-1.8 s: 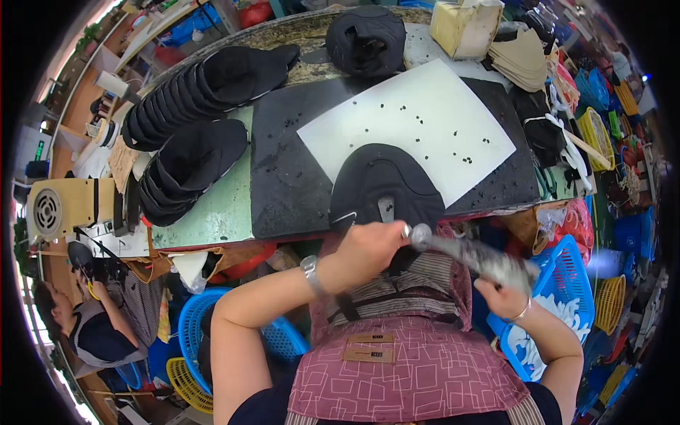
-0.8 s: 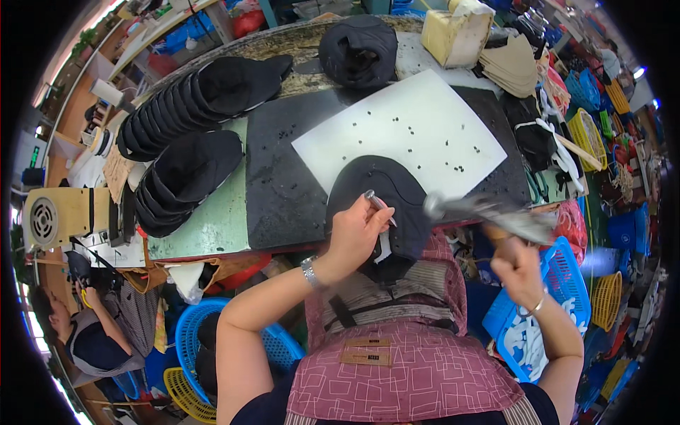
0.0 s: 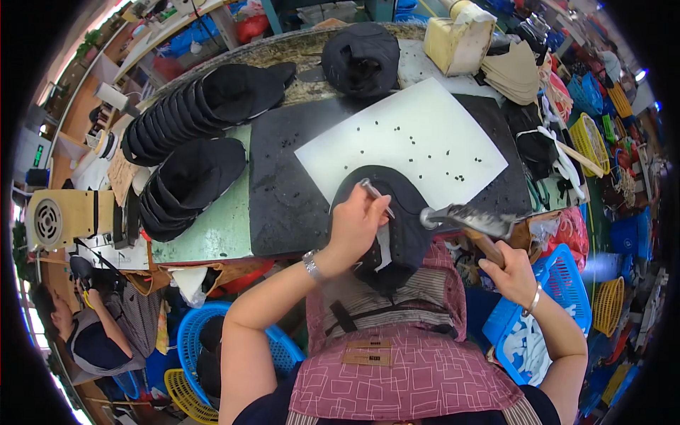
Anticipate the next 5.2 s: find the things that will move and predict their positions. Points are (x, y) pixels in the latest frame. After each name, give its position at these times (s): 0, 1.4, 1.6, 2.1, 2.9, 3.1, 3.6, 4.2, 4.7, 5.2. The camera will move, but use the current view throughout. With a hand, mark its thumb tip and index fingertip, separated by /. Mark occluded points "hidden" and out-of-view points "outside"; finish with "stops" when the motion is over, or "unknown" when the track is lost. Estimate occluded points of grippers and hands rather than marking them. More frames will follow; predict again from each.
claw hammer with wooden handle: (478, 234) (473, 208) (456, 257) (451, 236) (464, 219) (459, 137) (346, 88) (448, 250) (397, 339) (499, 134)
metal hole punch: (377, 198) (363, 230) (376, 233) (354, 230) (352, 266) (227, 207) (321, 205) (361, 208) (399, 210) (383, 202)
black shoe upper: (385, 219) (382, 221) (384, 221) (383, 222) (390, 243) (236, 124) (225, 154) stops
black shoe upper: (360, 58) (360, 58) (360, 58) (360, 58) (360, 58) (360, 58) (360, 54) (467, 186) (424, 243) (412, 221)
white cutting board: (402, 160) (402, 160) (402, 160) (402, 160) (402, 160) (402, 160) (402, 160) (402, 160) (402, 160) (416, 158)
left hand: (390, 205)/(383, 207) (369, 237)/(365, 230) (375, 243)/(372, 236) (362, 235)/(362, 233) (362, 273)/(360, 267) (250, 206)/(238, 196) (326, 222)/(326, 204) (430, 264)/(434, 250) (397, 213)/(408, 223) (381, 209)/(385, 212)
right hand: (483, 266)/(494, 263) (474, 247)/(485, 252) (452, 278)/(457, 266) (459, 265)/(472, 261) (469, 242)/(479, 239) (454, 157)/(453, 144) (380, 81)/(374, 76) (497, 235)/(501, 218) (436, 318)/(423, 307) (493, 147)/(495, 143)

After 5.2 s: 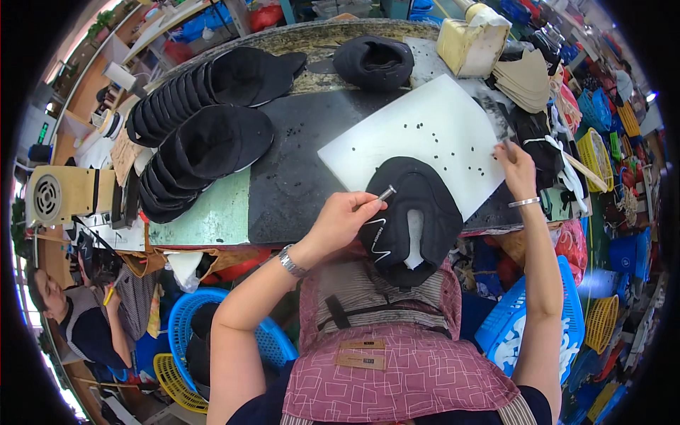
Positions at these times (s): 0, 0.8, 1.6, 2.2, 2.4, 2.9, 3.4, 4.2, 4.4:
claw hammer with wooden handle: (503, 136) (471, 150) (441, 218) (458, 236) (578, 282) (488, 252) (461, 215) (461, 255) (460, 253)
metal hole punch: (381, 198) (361, 193) (369, 223) (364, 215) (384, 231) (389, 223) (377, 199) (367, 195) (385, 225)
black shoe upper: (410, 219) (384, 216) (382, 215) (385, 215) stops
white cutting board: (418, 155) (395, 156) stops
left hand: (379, 205)/(383, 208) (356, 200)/(354, 196) (373, 232)/(371, 232) (371, 219)/(369, 219) (385, 238)/(379, 230) (382, 224)/(377, 218) (378, 211)/(372, 208) (370, 199)/(370, 197) (392, 237)/(390, 232)
right hand: (496, 149)/(499, 146) (481, 170)/(483, 151) (446, 238)/(453, 228) (465, 265)/(474, 257) (517, 278)/(515, 278) (477, 264)/(483, 255) (465, 247)/(475, 242) (465, 279)/(477, 272) (466, 274)/(477, 269)

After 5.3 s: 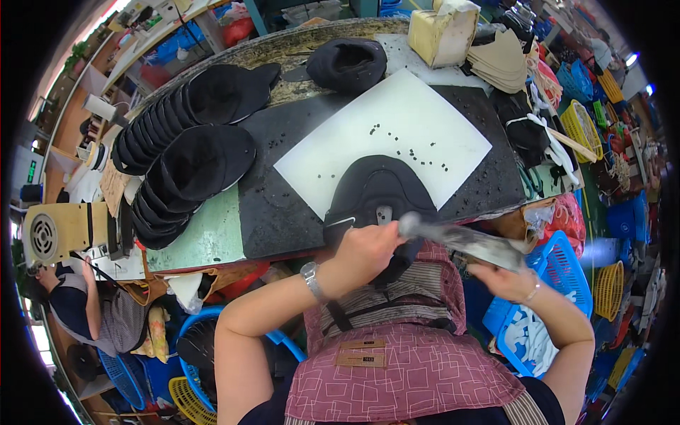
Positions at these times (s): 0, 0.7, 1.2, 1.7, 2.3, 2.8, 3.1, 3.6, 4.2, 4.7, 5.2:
claw hammer with wooden handle: (478, 252) (470, 219) (480, 207) (462, 221) (368, 74) (344, 108) (371, 332) (446, 233) (528, 283) (552, 249) (453, 226)
metal hole punch: (402, 231) (382, 201) (375, 190) (354, 180) (238, 159) (241, 174) (265, 176) (352, 219) (380, 249) (375, 231) (373, 228)
black shoe upper: (380, 207) (376, 210) (378, 211) (378, 212) (203, 144) (193, 166) (199, 165) stops
black shoe upper: (346, 65) (346, 65) (346, 65) (346, 65) (346, 65) (346, 57) (378, 229) (376, 216) stops
left hand: (397, 237)/(389, 229) (393, 217)/(385, 213) (388, 198)/(383, 198) (361, 187)/(357, 181) (228, 175)/(227, 165) (234, 180)/(234, 177) (278, 190)/(282, 185) (358, 223)/(359, 221) (378, 256)/(369, 248) (374, 239)/(367, 236) (375, 233)/(367, 225)
right hand: (487, 270)/(494, 262) (477, 251)/(483, 245) (485, 244)/(491, 237) (470, 252)/(481, 247) (394, 102)/(391, 81) (400, 103)/(390, 92) (403, 302)/(390, 292) (451, 255)/(451, 240) (477, 290)/(477, 279) (490, 267)/(483, 260) (461, 253)/(467, 238)

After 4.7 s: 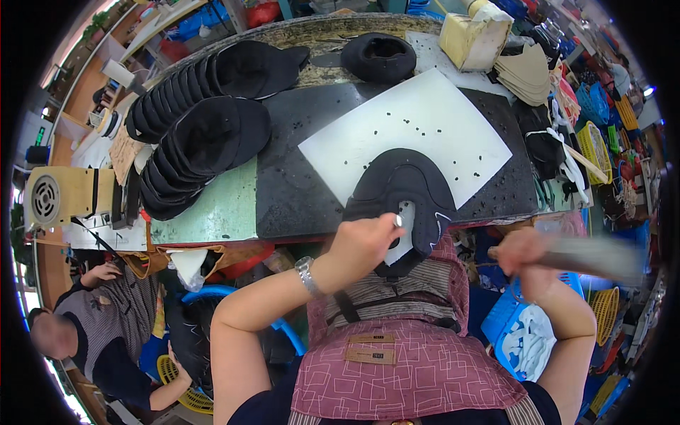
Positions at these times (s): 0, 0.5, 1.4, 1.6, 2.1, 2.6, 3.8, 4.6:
claw hammer with wooden handle: (568, 257) (475, 225) (515, 214) (479, 216) (454, 225) (501, 270) (490, 224) (488, 208)
metal hole punch: (397, 222) (396, 218) (403, 200) (368, 175) (394, 214) (414, 239) (395, 192) (413, 185)
left hand: (395, 230)/(388, 225) (397, 224)/(390, 214) (398, 200)/(390, 194) (381, 182)/(374, 181) (399, 223)/(396, 219) (411, 245)/(408, 234) (405, 203)/(398, 200) (414, 197)/(409, 187)
right hand: (509, 268)/(503, 261) (480, 253)/(487, 239) (490, 234)/(499, 228) (483, 251)/(490, 241) (461, 254)/(473, 247) (483, 282)/(491, 278) (495, 253)/(503, 251) (490, 242)/(499, 241)

